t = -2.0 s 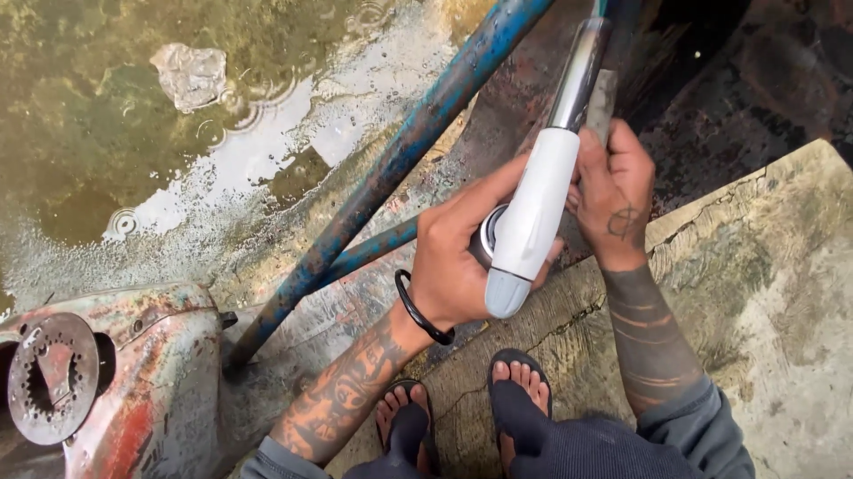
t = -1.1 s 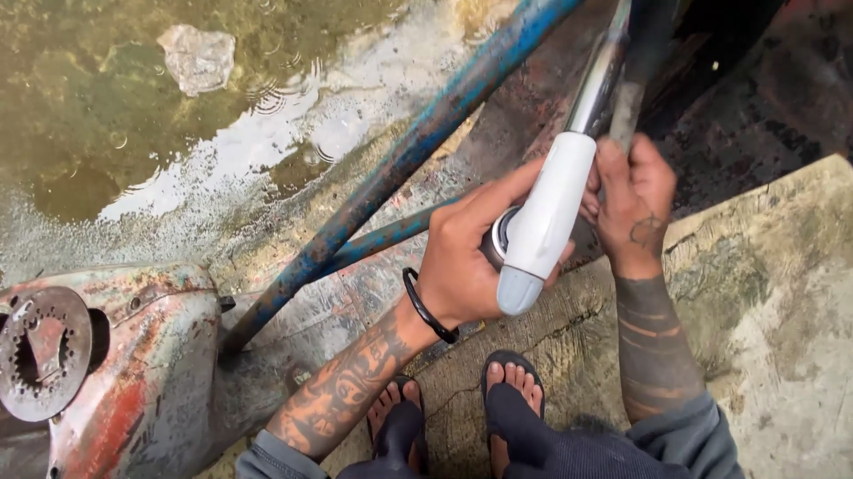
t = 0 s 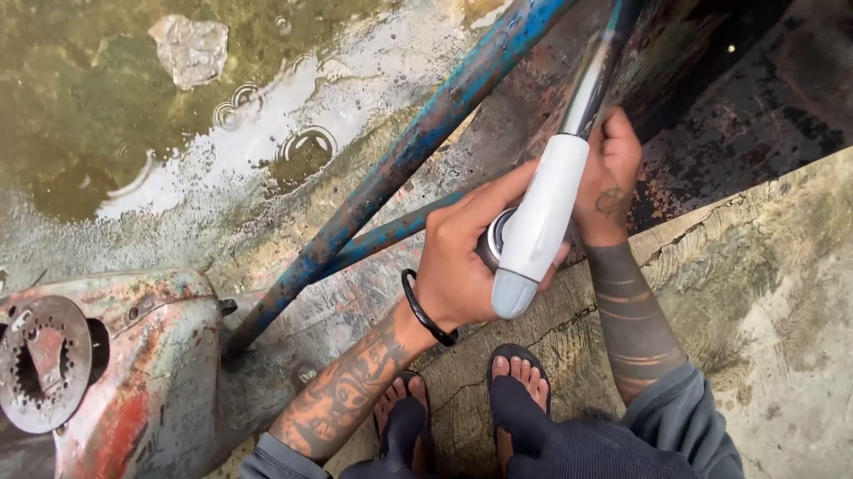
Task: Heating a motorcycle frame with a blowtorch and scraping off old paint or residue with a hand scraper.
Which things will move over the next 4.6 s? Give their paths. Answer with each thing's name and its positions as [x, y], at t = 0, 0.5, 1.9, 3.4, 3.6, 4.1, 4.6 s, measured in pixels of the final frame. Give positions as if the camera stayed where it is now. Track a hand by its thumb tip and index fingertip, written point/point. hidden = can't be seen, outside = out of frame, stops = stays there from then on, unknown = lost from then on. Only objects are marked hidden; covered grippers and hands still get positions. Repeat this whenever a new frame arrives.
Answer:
white gas blowtorch: [546, 202] [540, 209] [529, 219] [522, 217] [531, 220] [551, 196] [557, 184]
metal hand scraper: [606, 100] hidden [692, 63] hidden [690, 155] [620, 151] [632, 122]
left hand: [559, 248]/[536, 162] [557, 258]/[531, 170] [541, 274]/[515, 193] [538, 272]/[515, 186] [547, 271]/[527, 190] [560, 244]/[552, 176] [564, 232]/[558, 162]
right hand: [586, 116]/[578, 133] [577, 136]/[569, 149] [712, 106]/[711, 103] unknown

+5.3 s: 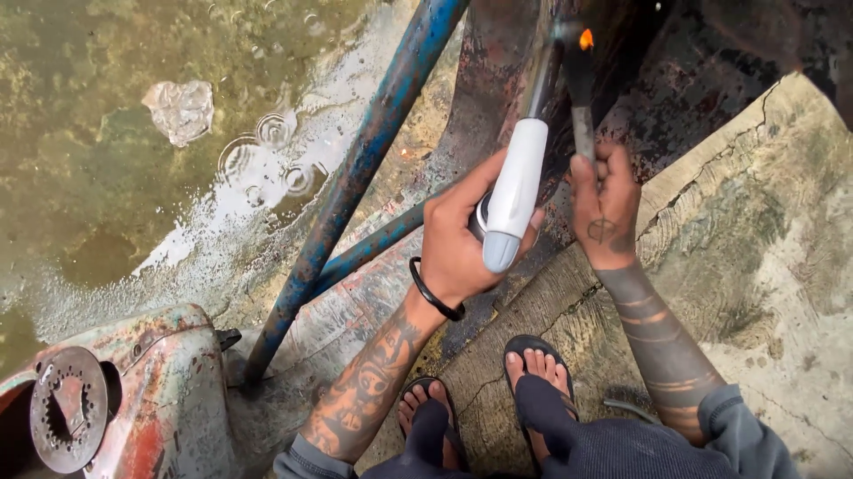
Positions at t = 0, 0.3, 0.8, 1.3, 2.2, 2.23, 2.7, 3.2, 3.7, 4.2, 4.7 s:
white gas blowtorch: [518, 173] [515, 182] [506, 188] [511, 192] [500, 168] [502, 165] [507, 140] [491, 152] [497, 156] [479, 164] [476, 174]
metal hand scraper: [581, 113] [577, 112] [574, 80] [588, 64] [586, 73] [587, 70] [577, 51] [599, 43] [613, 44] [582, 51] [552, 42]
left hand: [534, 215]/[514, 147] [532, 222]/[513, 155] [525, 227]/[505, 159] [528, 233]/[506, 160] [527, 211]/[497, 132] [528, 209]/[494, 129] [536, 193]/[491, 105] [522, 197]/[481, 114] [528, 203]/[488, 118] [511, 207]/[470, 127] [507, 215]/[467, 136]
right hand: [578, 150]/[575, 145] [575, 151]/[569, 150] [574, 133]/[565, 126] [588, 119]/[573, 115] [585, 121]/[578, 118] [583, 119]/[579, 119] [573, 108]/[573, 111] [598, 95]/[597, 98] [618, 95]/[617, 86] [577, 105]/[586, 94] [543, 108]/[545, 92]

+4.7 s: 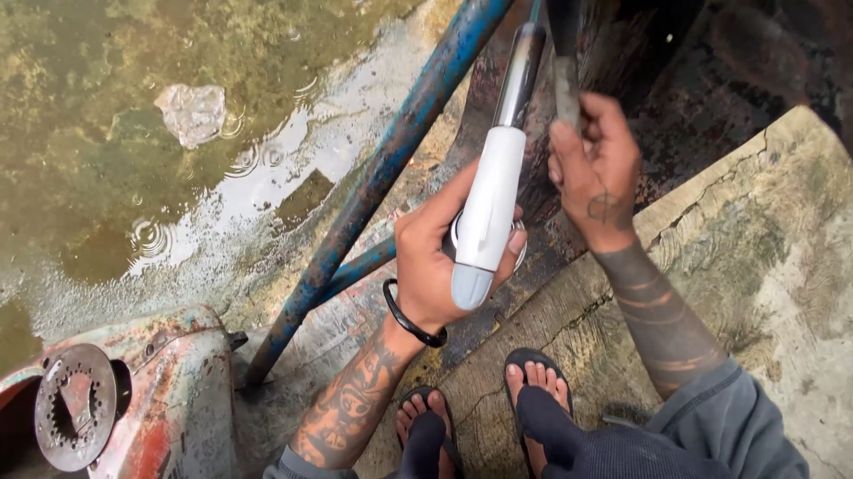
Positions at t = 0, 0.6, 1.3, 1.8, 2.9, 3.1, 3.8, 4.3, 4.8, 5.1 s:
white gas blowtorch: [492, 193] [511, 184] [533, 143] [566, 165] [548, 165] [544, 174] [530, 177] [527, 182] [548, 179] [592, 171]
metal hand scraper: [565, 69] [588, 137] [592, 106] [609, 101] [630, 64] [622, 86] [618, 87] [614, 63] [630, 131] [615, 156]
left hand: [521, 233]/[484, 156] [534, 224]/[505, 156] [556, 190]/[524, 110] [588, 209]/[558, 133] [575, 216]/[539, 135] [572, 219]/[533, 136] [559, 220]/[519, 136] [556, 226]/[515, 143] [569, 222]/[538, 146] [609, 213]/[581, 139]
right hand: [555, 131]/[557, 116] [579, 180]/[575, 172] [583, 151]/[585, 132] [614, 139]/[593, 127] [641, 119]/[608, 104] [635, 127]/[607, 116] [624, 131]/[608, 129] [618, 115]/[599, 102] [623, 175]/[604, 162] [600, 206]/[616, 189]

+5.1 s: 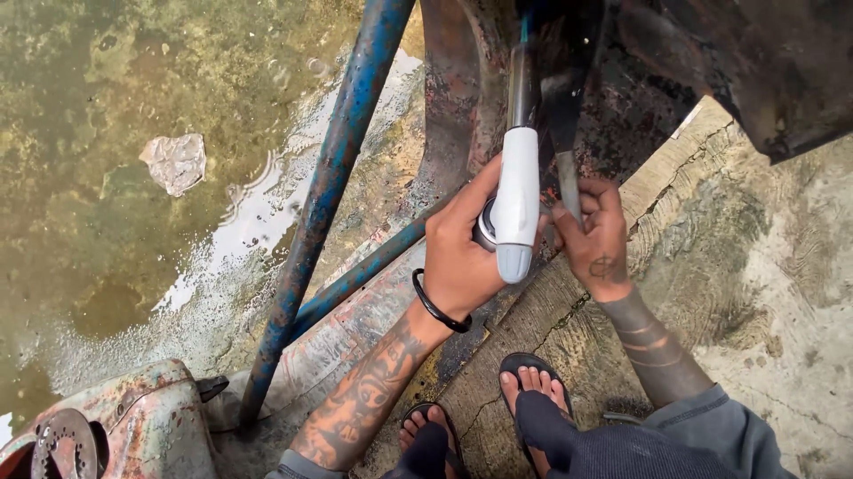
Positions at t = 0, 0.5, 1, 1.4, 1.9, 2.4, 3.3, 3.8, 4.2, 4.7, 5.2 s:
white gas blowtorch: [517, 184] [495, 169] [537, 193] [531, 209] [522, 191] [538, 163] [588, 184] [587, 207] [611, 196] [608, 213] [600, 230]
metal hand scraper: [564, 156] [553, 148] [552, 142] [557, 142] [569, 152] [572, 150] [582, 153] [587, 155] [586, 156] [584, 157] [571, 121]
left hand: [541, 222]/[501, 154] [515, 213]/[491, 145] [543, 242]/[520, 162] [535, 256]/[511, 175] [535, 247]/[513, 165] [564, 217]/[524, 142] [628, 229]/[555, 161] [644, 247]/[558, 184] [663, 242]/[580, 168] [654, 251]/[580, 182] [644, 262]/[572, 194]
right hand: [557, 206]/[570, 187] [556, 197]/[561, 166] [552, 196]/[567, 162] [558, 195]/[575, 159] [576, 204]/[591, 165] [595, 206]/[600, 165] [599, 235]/[603, 182] [614, 238]/[618, 184] [615, 244]/[590, 172] [592, 216]/[587, 155] [588, 175]/[589, 138]

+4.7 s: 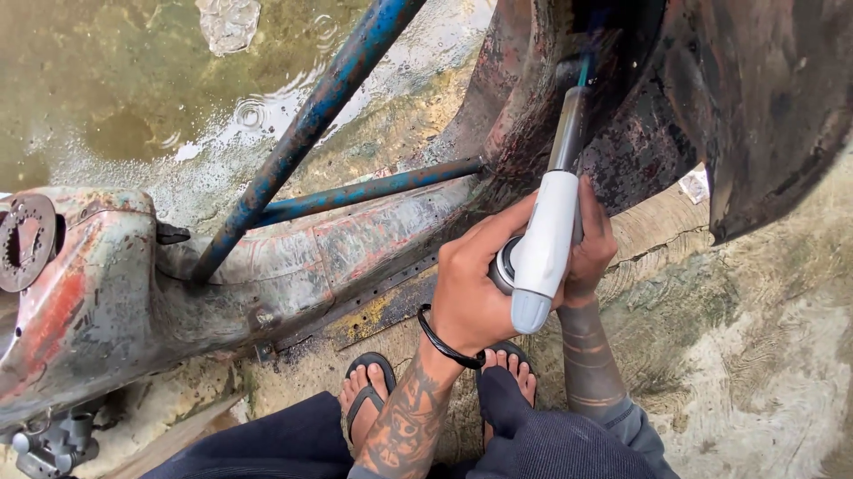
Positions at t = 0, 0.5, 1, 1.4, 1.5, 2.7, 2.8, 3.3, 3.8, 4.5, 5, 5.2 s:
white gas blowtorch: [548, 230] [533, 242] [517, 242] [515, 246] [513, 243] [525, 240] [526, 236] [529, 223] [531, 221] [516, 223] [512, 231] [511, 229]
metal hand scraper: [580, 180] [582, 140] [569, 143] [568, 143] [576, 129] [580, 133] [576, 137] [575, 138] [589, 117] [587, 99] [584, 105] [580, 119]
left hand: [567, 279]/[539, 193] [554, 284]/[526, 200] [533, 275]/[513, 201] [529, 279]/[514, 209] [528, 277]/[513, 207] [542, 279]/[520, 198] [546, 279]/[521, 196] [550, 264]/[524, 179] [547, 262]/[528, 184] [529, 263]/[515, 188] stops
right hand: [560, 236]/[586, 180] [574, 197]/[590, 163] [560, 200]/[578, 170] [562, 199]/[579, 168] [565, 196]/[583, 165] [566, 194]/[587, 165] [565, 194]/[587, 165] [562, 194]/[578, 168] [570, 183]/[582, 160] [577, 172]/[597, 137] [579, 175]/[599, 136] [570, 196]/[586, 161]

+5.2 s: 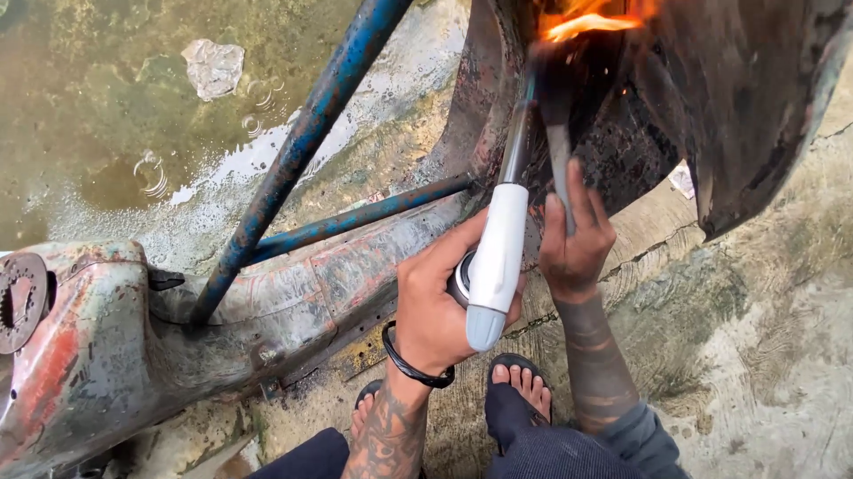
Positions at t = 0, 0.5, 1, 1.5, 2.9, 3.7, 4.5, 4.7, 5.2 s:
white gas blowtorch: [498, 245] [517, 252] [484, 254] [477, 260] [535, 222] [537, 223] [533, 232] [526, 233] [523, 239]
metal hand scraper: [557, 129] [562, 136] [540, 219] [505, 274] [570, 145] [574, 143] [571, 147] [564, 147] [560, 150]
left hand: [515, 279]/[494, 206] [533, 283]/[506, 204] [500, 289]/[480, 221] [498, 294]/[476, 226] [549, 263]/[525, 185] [549, 268]/[528, 189] [544, 280]/[528, 199] [541, 276]/[520, 198] [538, 284]/[518, 204]
right hand: [557, 205]/[569, 169] [557, 200]/[575, 166] [541, 266]/[551, 249] [499, 291]/[506, 267] [565, 207]/[571, 177] [569, 203]/[579, 175] [567, 209]/[578, 178] [564, 215]/[577, 184] [556, 215]/[570, 182]

